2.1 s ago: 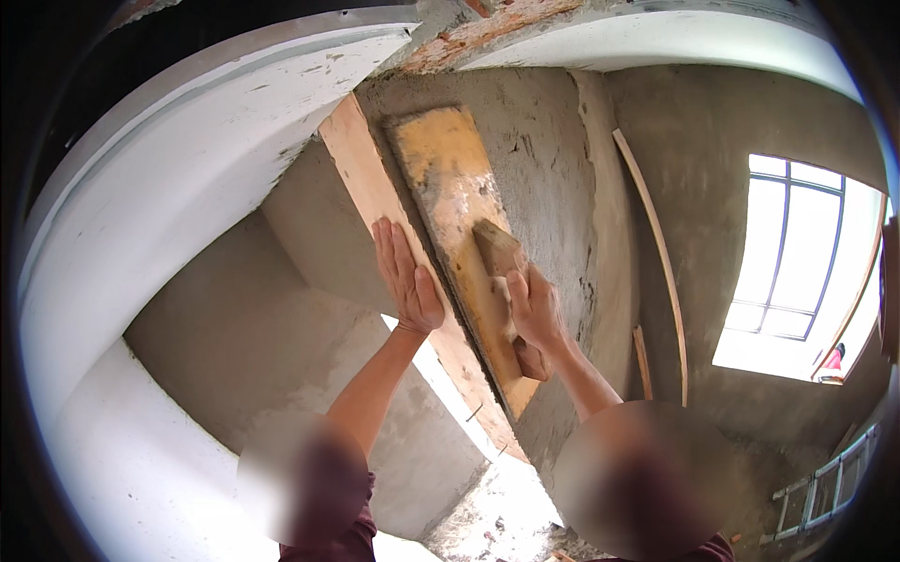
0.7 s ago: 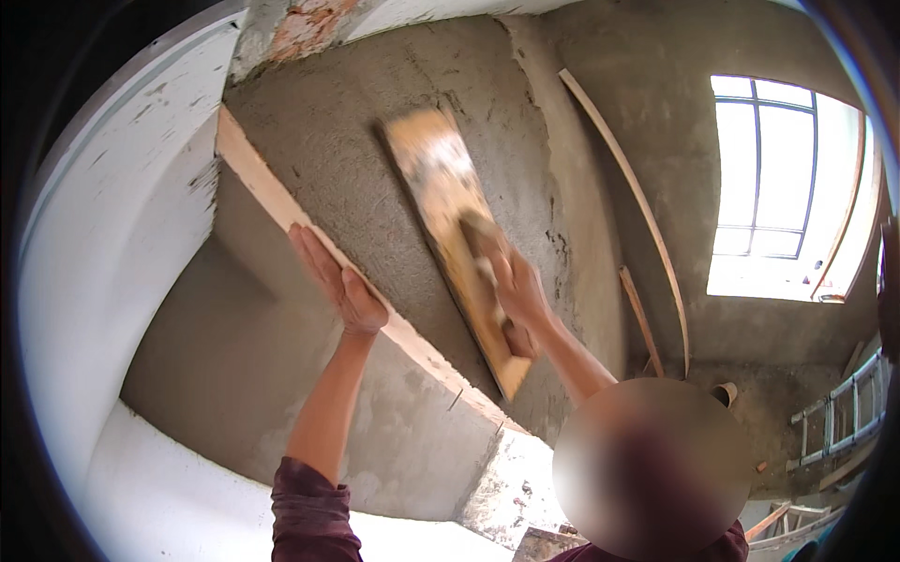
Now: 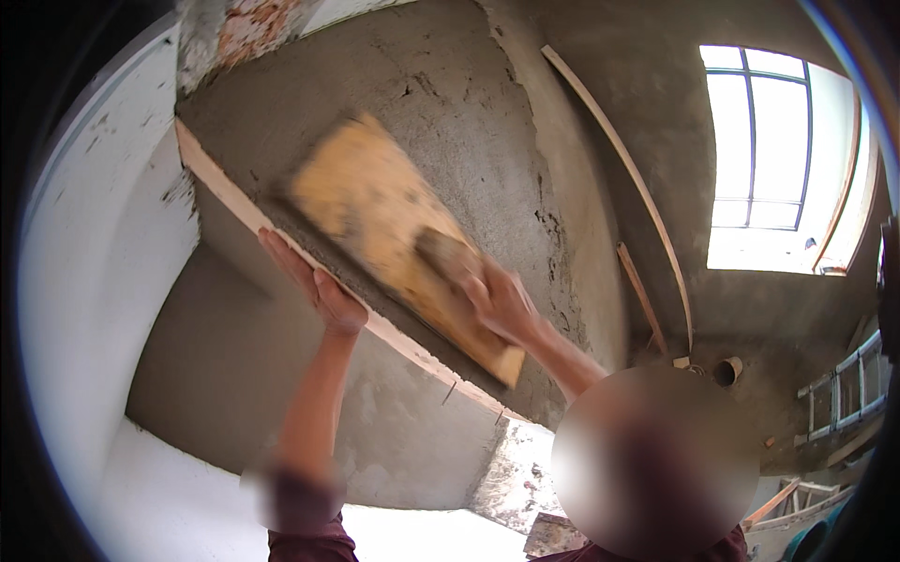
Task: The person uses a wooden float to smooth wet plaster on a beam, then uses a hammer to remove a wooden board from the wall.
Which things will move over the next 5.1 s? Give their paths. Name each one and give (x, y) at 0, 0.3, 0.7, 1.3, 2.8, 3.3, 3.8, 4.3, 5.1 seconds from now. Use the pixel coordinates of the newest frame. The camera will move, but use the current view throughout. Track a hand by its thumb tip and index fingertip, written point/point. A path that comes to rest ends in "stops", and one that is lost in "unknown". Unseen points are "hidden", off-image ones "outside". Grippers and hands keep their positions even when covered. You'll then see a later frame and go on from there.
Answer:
yellow wooden plastering float: (408, 246) (471, 179) (383, 273) (424, 309) (498, 212) (515, 341) (543, 280) (475, 314) (531, 301)
right hand: (466, 267)/(468, 262) (494, 174)/(496, 183) (451, 305)/(464, 304) (479, 347)/(485, 348) (525, 209)/(517, 216) (536, 348)/(525, 349) (552, 247)/(550, 249) (507, 344)/(507, 342) (544, 295)/(539, 301)

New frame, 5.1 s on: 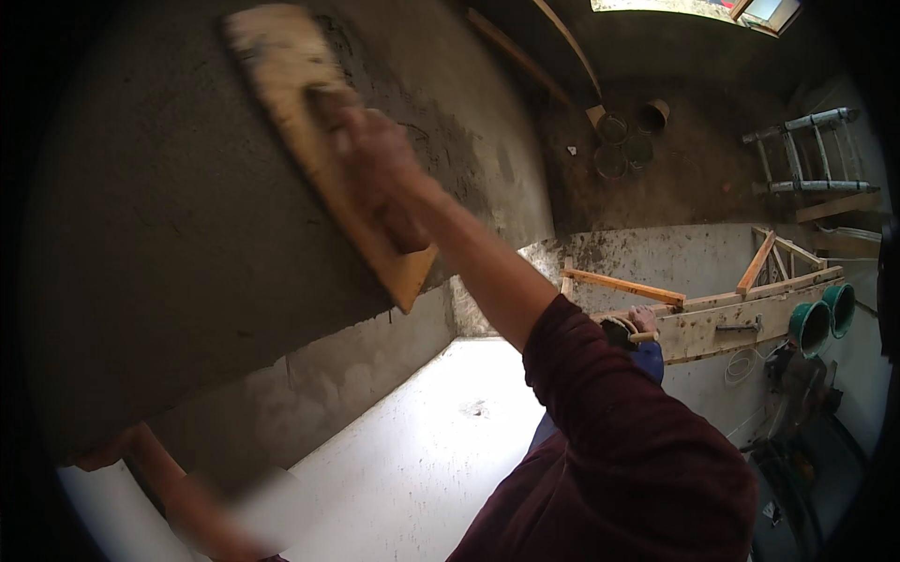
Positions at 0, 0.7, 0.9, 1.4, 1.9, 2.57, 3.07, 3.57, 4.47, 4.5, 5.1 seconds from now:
yellow wooden plastering float: (330, 152) (416, 200) (453, 268) (371, 149) (125, 202) (113, 119) (93, 208) (124, 241) (316, 223) (320, 221) (306, 213)
right hand: (339, 135)/(346, 142) (431, 177)/(426, 184) (463, 247)/(455, 257) (384, 141)/(375, 142) (189, 162)/(212, 146) (131, 84)/(176, 79) (124, 187)/(160, 171) (161, 267)/(191, 220) (361, 255)/(348, 236) (352, 253)/(341, 232) (356, 237)/(352, 212)

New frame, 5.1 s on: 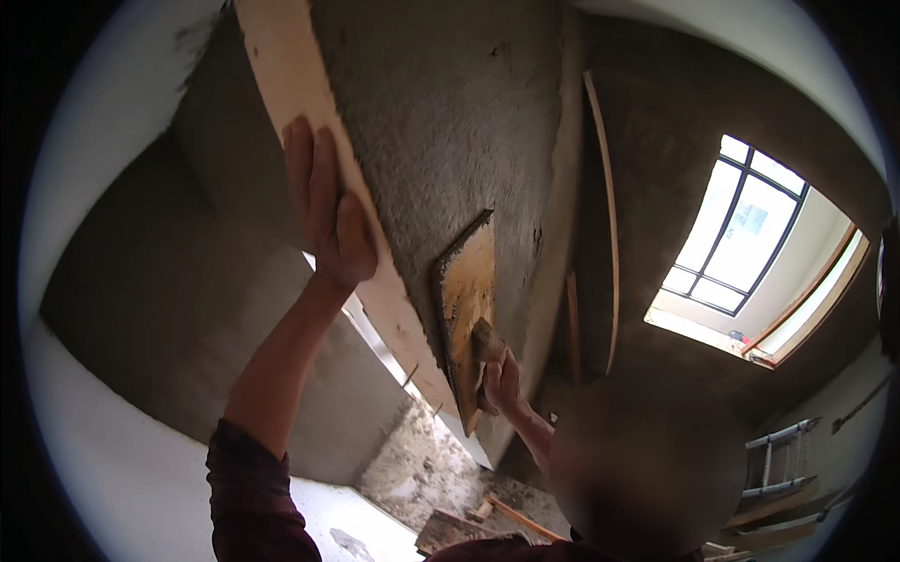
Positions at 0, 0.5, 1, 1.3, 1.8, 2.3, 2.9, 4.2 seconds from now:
yellow wooden plastering float: (470, 320) (481, 198) (452, 112) (479, 289) (471, 195) (441, 354) (469, 360) (494, 225)
left hand: (344, 203)/(323, 137) (320, 206)/(293, 136) (345, 218)/(304, 146) (371, 222)/(335, 170) (364, 244)/(334, 172) (364, 228)/(335, 157) (359, 241)/(313, 157) (361, 244)/(331, 176)
right hand: (488, 355)/(487, 343) (501, 218)/(498, 219) (476, 142)/(477, 153) (499, 297)/(491, 299) (491, 198)/(490, 204) (466, 377)/(460, 376) (481, 366)/(473, 365) (515, 219)/(511, 216)

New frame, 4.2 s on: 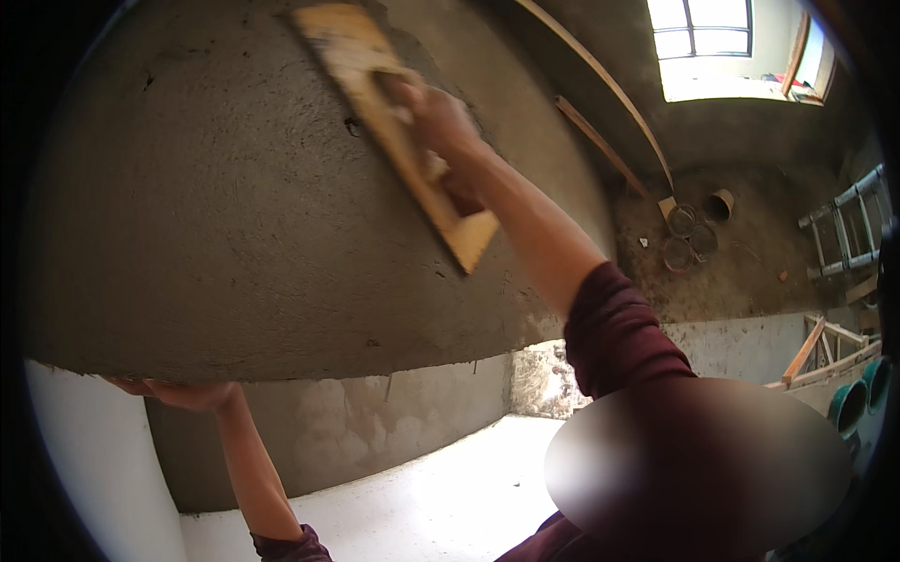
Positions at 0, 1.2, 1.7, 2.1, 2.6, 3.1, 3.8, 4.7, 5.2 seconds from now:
yellow wooden plastering float: (398, 129) (776, 452) (769, 477) (762, 463) (762, 460) (762, 460) (763, 466) (764, 458) (766, 429)
left hand: (225, 333)/(128, 369) (351, 128)/(351, 119) (346, 139)/(339, 133) (346, 141)/(346, 135) (352, 140)/(342, 133) (345, 137)/(337, 133) (348, 134)/(332, 121) (348, 137)/(340, 131) (328, 82)/(324, 80)
right hand: (412, 105)/(409, 105) (787, 445)/(790, 441) (777, 480)/(779, 481) (775, 462)/(779, 462) (774, 460)/(777, 464) (774, 461)/(778, 464) (772, 463)/(770, 470) (770, 464)/(770, 471) (780, 427)/(780, 426)

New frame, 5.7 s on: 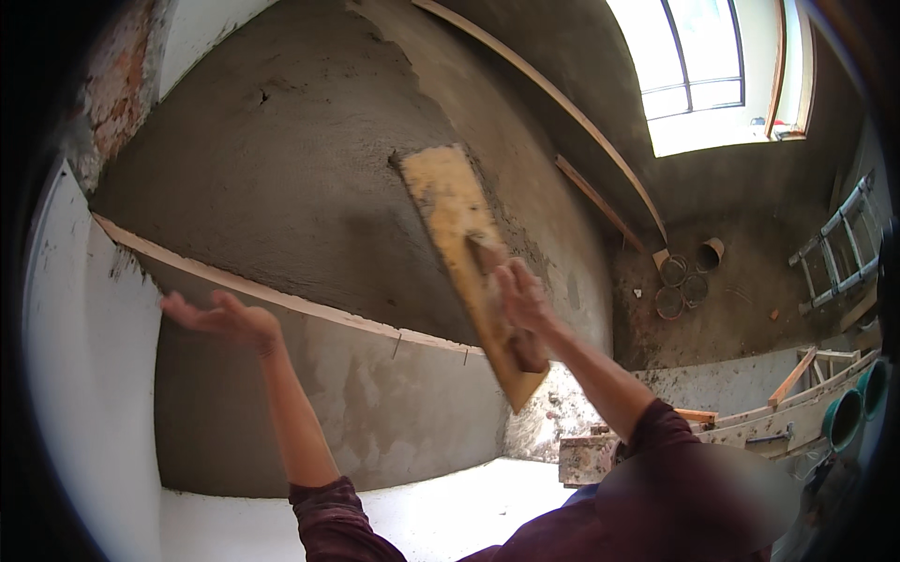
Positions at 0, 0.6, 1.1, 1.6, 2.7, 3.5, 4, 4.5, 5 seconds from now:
yellow wooden plastering float: (472, 270) (456, 221) (433, 178) (374, 203) (498, 265) (467, 281) (413, 174) (306, 145) (295, 171)
left hand: (223, 283)/(175, 283) (311, 273)/(256, 281) (326, 286)/(257, 283) (315, 290)/(238, 287) (312, 285)/(242, 278) (282, 282)/(223, 273) (270, 281)/(229, 264) (269, 282)/(232, 267) (268, 274)/(234, 255)
right hand: (507, 271)/(511, 275) (472, 224)/(475, 218) (444, 160)/(454, 170) (414, 207)/(424, 211) (503, 256)/(503, 261) (484, 278)/(482, 273) (421, 161)/(426, 152) (338, 133)/(354, 134) (337, 171)/(348, 165)

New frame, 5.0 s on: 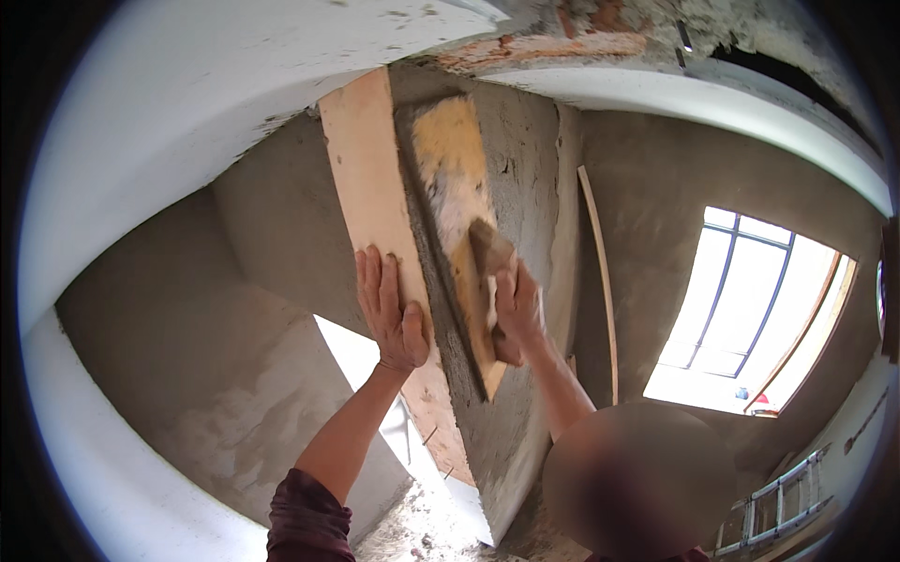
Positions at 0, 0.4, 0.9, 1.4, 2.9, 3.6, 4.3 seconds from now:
yellow wooden plastering float: (465, 239) (525, 225) (548, 236) (551, 246) (522, 236) (540, 203) (533, 206)
left hand: (410, 303)/(390, 256) (422, 306)/(407, 259) (430, 309)/(414, 263) (427, 308)/(414, 260) (414, 309)/(398, 263) (423, 309)/(406, 260) (415, 310)/(399, 262)
right hand: (503, 275)/(503, 274) (537, 214)/(533, 233) (553, 201)/(547, 216) (562, 211)/(555, 227) (543, 182)/(541, 174) (553, 160)/(547, 162) (552, 162)/(550, 156)

